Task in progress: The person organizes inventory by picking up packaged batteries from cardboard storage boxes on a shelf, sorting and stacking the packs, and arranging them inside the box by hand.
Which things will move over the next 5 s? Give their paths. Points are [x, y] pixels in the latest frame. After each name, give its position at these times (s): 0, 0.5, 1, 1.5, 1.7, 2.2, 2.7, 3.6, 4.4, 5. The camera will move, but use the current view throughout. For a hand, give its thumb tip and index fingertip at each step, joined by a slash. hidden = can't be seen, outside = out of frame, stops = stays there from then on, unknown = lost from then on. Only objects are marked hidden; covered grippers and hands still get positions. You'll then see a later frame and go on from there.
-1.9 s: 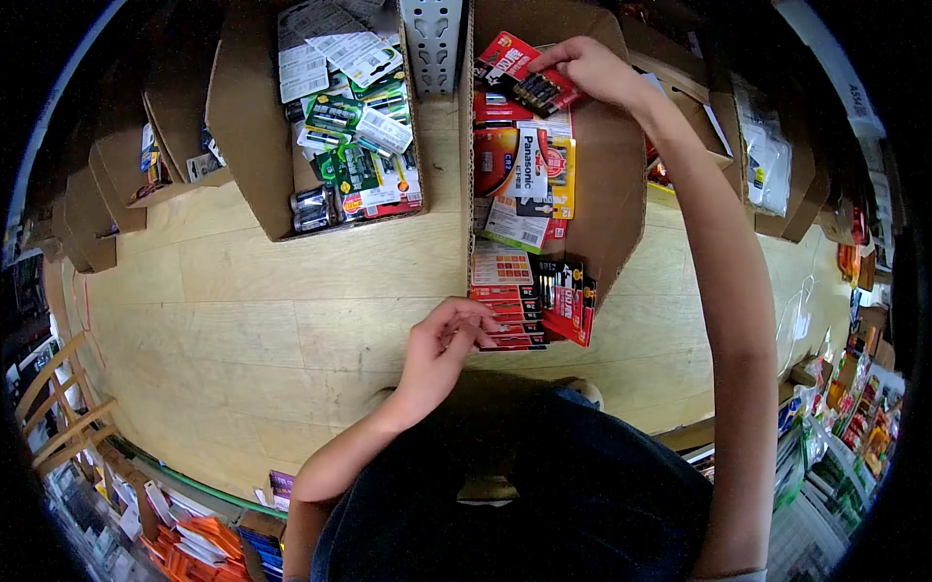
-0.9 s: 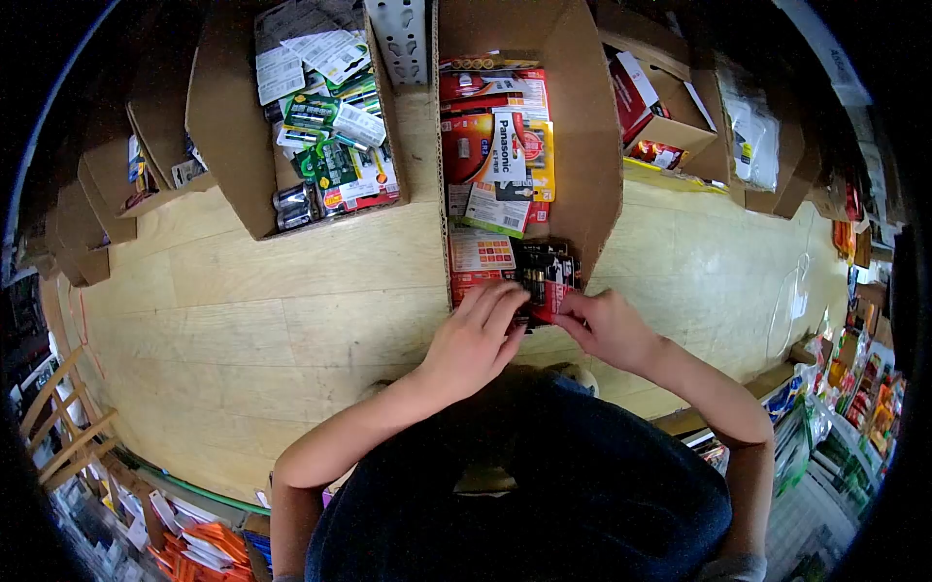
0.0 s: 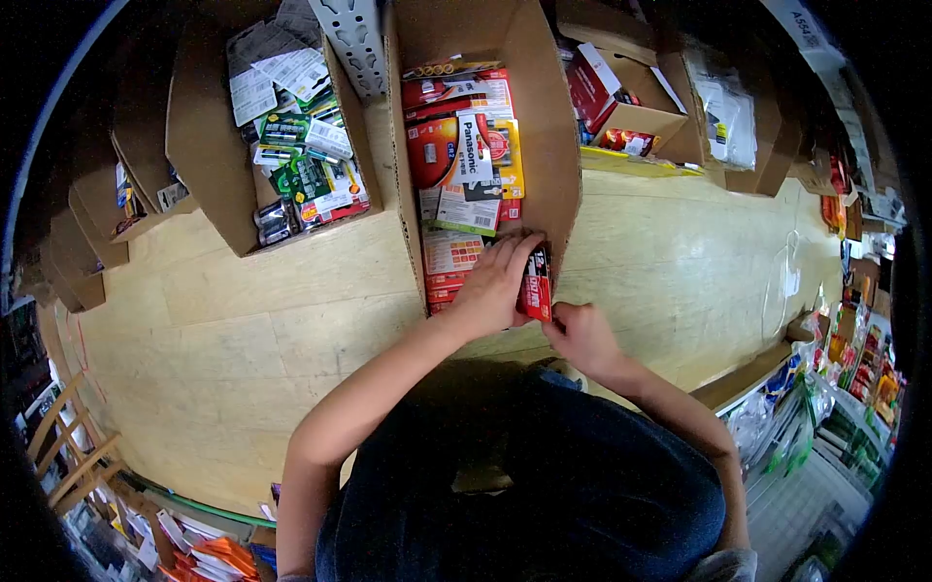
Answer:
red and black battery pack: [534, 285] [528, 286] [523, 285] [510, 225] [505, 222] [505, 222] [505, 222] [505, 222] [505, 222] hidden
open cardboard box of red battery packs: [484, 163] [484, 163] [483, 166] [471, 128] stops
orange and white Panasonic battery pack: [450, 151] [450, 151] [450, 151] [450, 151] [450, 151] [450, 151] [450, 151] [450, 151] [433, 84] [428, 100]
left hand: [527, 311]/[536, 233] [529, 318]/[525, 231] [527, 332]/[517, 240] [514, 266]/[496, 171] [513, 266]/[485, 171] [524, 264]/[504, 182] [514, 252]/[494, 204] [490, 244]/[486, 211] [473, 241]/[469, 210] [461, 218]/[461, 191]
right hand: [544, 323]/[556, 325] [545, 321]/[559, 318] [521, 327]/[515, 329] [515, 263]/[500, 262] [517, 270]/[512, 281] [537, 236]/[549, 272] [520, 176]/[538, 196] [456, 99]/[468, 101] [455, 137]/[440, 120] [519, 219]/[514, 183]

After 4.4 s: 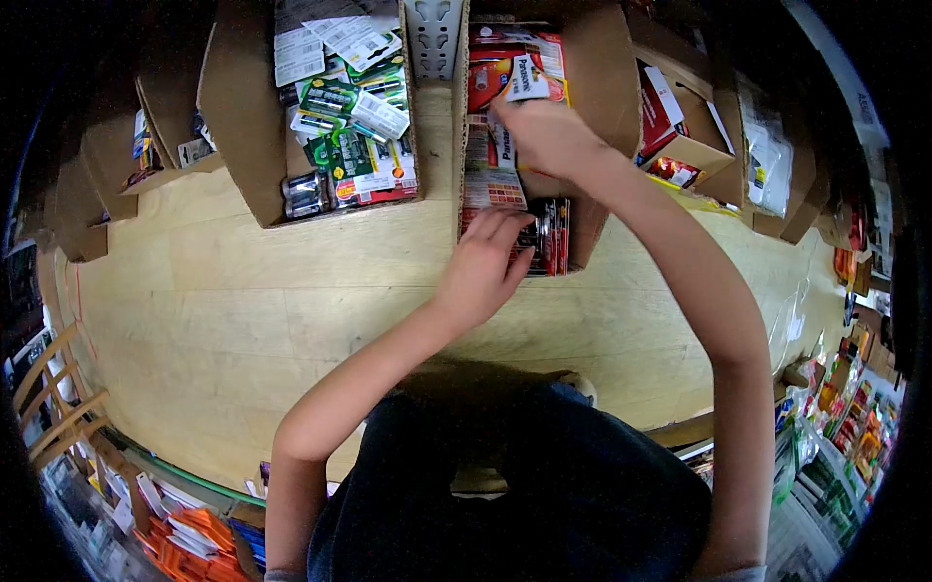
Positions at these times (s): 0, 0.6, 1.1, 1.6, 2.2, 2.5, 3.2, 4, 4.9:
red and black two-battery pack: hidden [554, 189] [588, 153] [502, 192] hidden hidden hidden hidden hidden
orange and white Panasonic battery pack: [505, 79] [505, 96] [505, 96] [505, 96] [505, 96] [506, 80] [497, 79] [491, 99] [510, 114]
orange and white Panasonic battery pack: [502, 145] [502, 145] [502, 145] [502, 145] [502, 145] [502, 145] [502, 145] [502, 145] [526, 91]
green and white battery pack: hidden hidden hidden hidden [527, 144] [532, 123] [546, 59] [543, 66] [543, 66]
yellow and blue battery pack: [557, 116] [557, 116] [557, 116] [557, 116] [552, 103] [552, 79] [556, 38] stops
left hand: [527, 252]/[529, 218] [527, 228]/[528, 199] [519, 209]/[504, 173] [521, 272]/[527, 251] [502, 200]/[512, 182] [505, 201]/[516, 186] [506, 205]/[516, 181] [505, 201]/[512, 191] [502, 210]/[512, 189]
right hand: [520, 138]/[507, 118] [586, 241]/[585, 202] [615, 160]/[614, 153] [529, 201]/[521, 190] [541, 150]/[541, 147] [545, 114]/[546, 115] [533, 115]/[535, 78] [516, 124]/[515, 93] [527, 109]/[534, 103]

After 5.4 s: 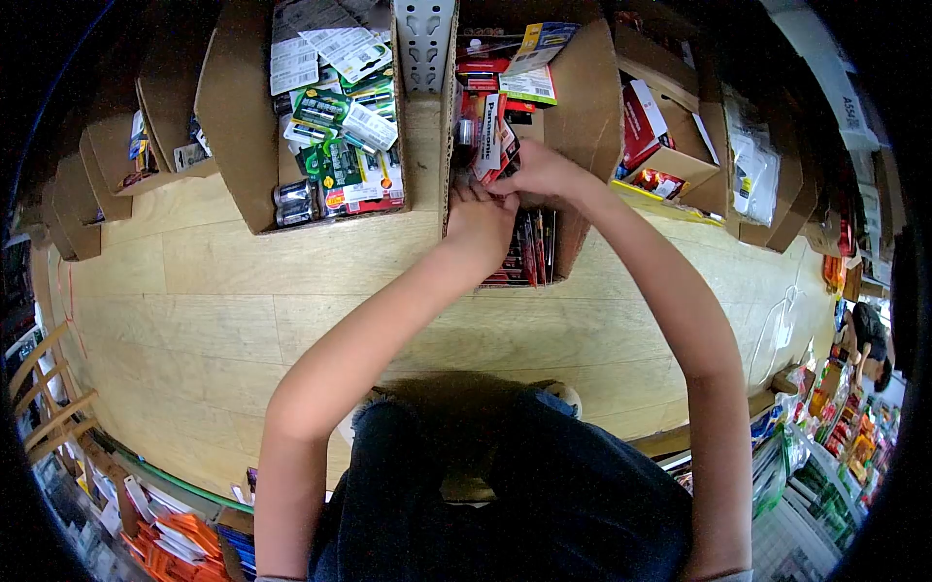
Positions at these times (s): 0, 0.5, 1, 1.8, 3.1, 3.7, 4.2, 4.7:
orange and white Panasonic battery pack: [482, 131] [478, 129] [476, 147] [478, 116] [474, 104] [513, 112] [486, 125] [471, 109]
orange and white Panasonic battery pack: [502, 145] [506, 148] [536, 146] [498, 123] hidden [526, 97] [498, 109] [499, 122]
left hand: [485, 223]/[503, 189] [502, 216]/[503, 163] [506, 214]/[462, 158] [484, 138]/[481, 116] [536, 120]/[497, 101] [518, 190]/[506, 156] [522, 195]/[488, 183] [516, 204]/[492, 171]
right hand: [492, 187]/[492, 161] [525, 140]/[509, 121] [562, 168]/[546, 157] [558, 193]/[530, 176] [512, 90]/[486, 101] [526, 92]/[526, 96] [483, 97]/[492, 101] [461, 107]/[487, 66]

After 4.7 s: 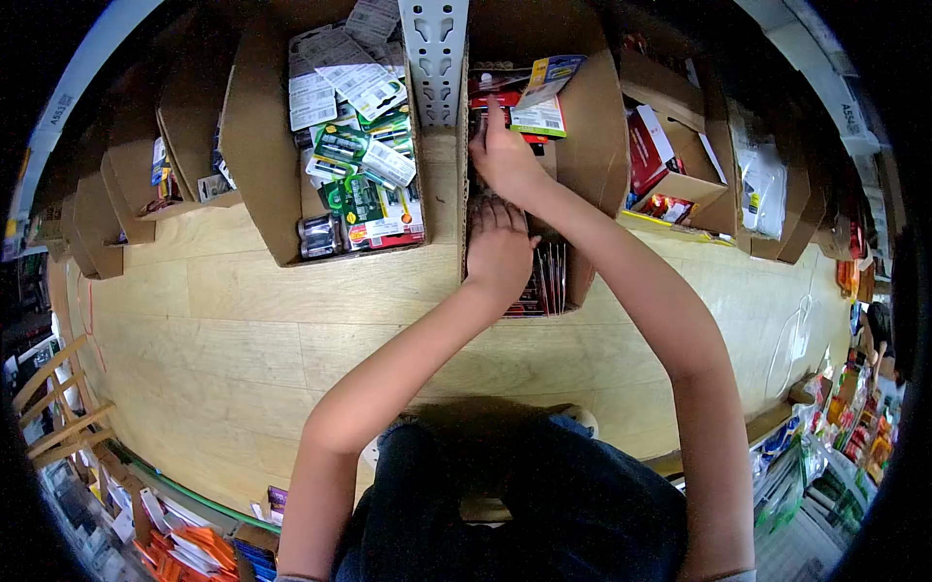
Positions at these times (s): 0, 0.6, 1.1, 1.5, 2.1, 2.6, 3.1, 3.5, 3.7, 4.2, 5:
orange and white Panasonic battery pack: [485, 145] [510, 186] [506, 172] [501, 205] [510, 168] [566, 217] [561, 214] [568, 200] [570, 194] [568, 227] [558, 215]
orange and white Panasonic battery pack: [511, 167] [512, 179] [513, 166] [504, 188] [523, 177] [583, 223] [584, 202] [584, 186] [587, 183] [581, 194] [569, 214]
small blue shrink-wrapped battery pack: [535, 193] [535, 193] [535, 193] [535, 193] [535, 193] [535, 193] [535, 193] hidden hidden hidden [528, 142]
left hand: [530, 237]/[507, 205] [520, 263]/[517, 225] [519, 270]/[518, 231] [520, 333]/[533, 297] [521, 341]/[532, 309] [523, 305]/[527, 273] [546, 310]/[554, 273] [547, 312]/[555, 275] [548, 313]/[556, 275] [524, 240]/[524, 200] [567, 285]/[549, 254]
right hand: [475, 144]/[498, 102] [533, 176]/[549, 170] [529, 182]/[533, 170] [523, 187]/[523, 183] [525, 154]/[529, 146] [559, 188]/[559, 175] [542, 181]/[540, 169] [537, 206]/[530, 168] [536, 191]/[528, 148] [533, 178]/[543, 140] [511, 150]/[546, 124]

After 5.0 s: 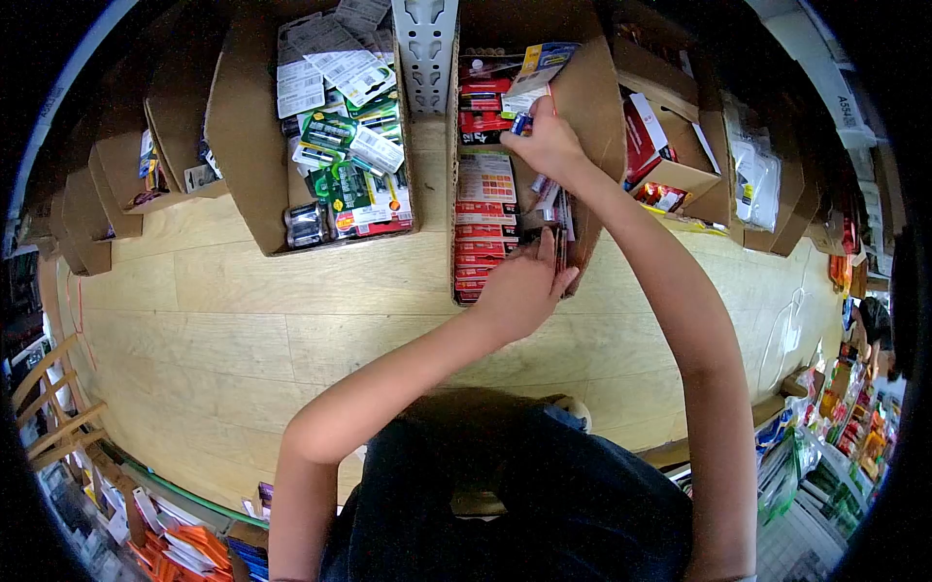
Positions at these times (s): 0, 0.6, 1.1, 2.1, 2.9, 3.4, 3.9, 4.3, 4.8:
small blue shrink-wrapped battery pack: [520, 125] [532, 109] [539, 195] hidden hidden hidden hidden [507, 136] [530, 170]
red and black battery pack: [482, 125] [482, 125] [482, 125] [482, 125] [482, 125] [482, 125] [483, 121] [489, 117] [512, 145]
left hand: [560, 272]/[541, 241] [566, 225]/[555, 217] [527, 224]/[532, 209] [553, 238]/[542, 214] [559, 274]/[554, 243] [544, 264]/[541, 235] [532, 278]/[533, 248] [521, 270]/[519, 238] [517, 251]/[489, 202]
right hand: [502, 136]/[537, 110] [529, 116]/[523, 104] [551, 207]/[559, 212] [550, 185]/[535, 168] [541, 176]/[531, 156] [525, 154]/[509, 142] [520, 159]/[510, 137] [520, 145]/[505, 118] [546, 186]/[515, 160]

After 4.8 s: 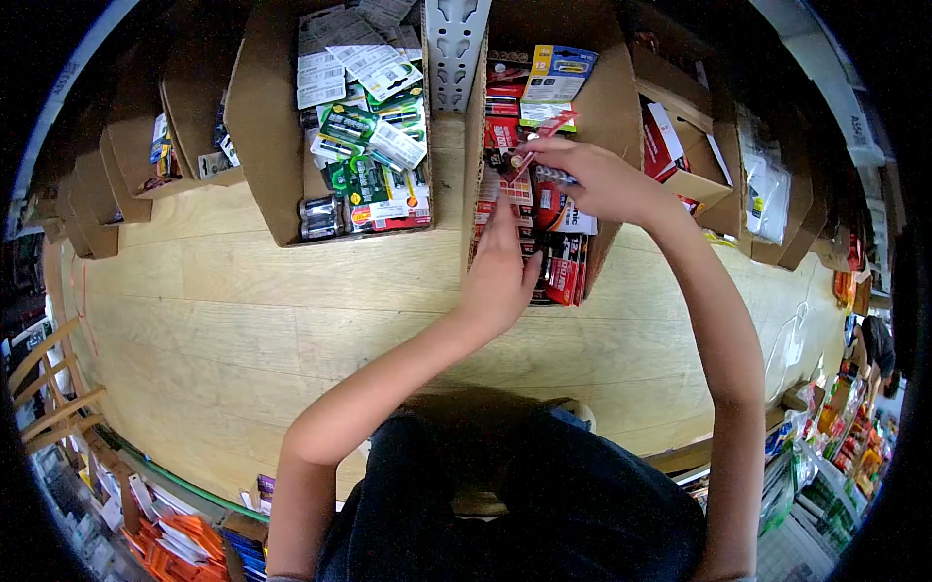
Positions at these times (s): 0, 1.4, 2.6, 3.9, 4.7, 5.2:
small blue shrink-wrapped battery pack: [553, 173] [574, 171] hidden [549, 178] [562, 171] [550, 122]
red and black battery pack: [536, 147] [535, 155] [509, 185] hidden [504, 185] [504, 185]
red and black battery pack: [502, 137] [502, 137] [522, 141] [515, 160] [506, 143] [506, 143]
left hand: [535, 253]/[509, 203] [553, 287]/[560, 263] [541, 259]/[513, 213] [550, 242]/[514, 189] [560, 245]/[524, 180] [558, 241]/[520, 187]
right hand: [567, 189]/[537, 163] [569, 174]/[554, 146] [502, 131]/[509, 125] [536, 141]/[533, 147] [546, 148]/[542, 151] [555, 133]/[551, 118]

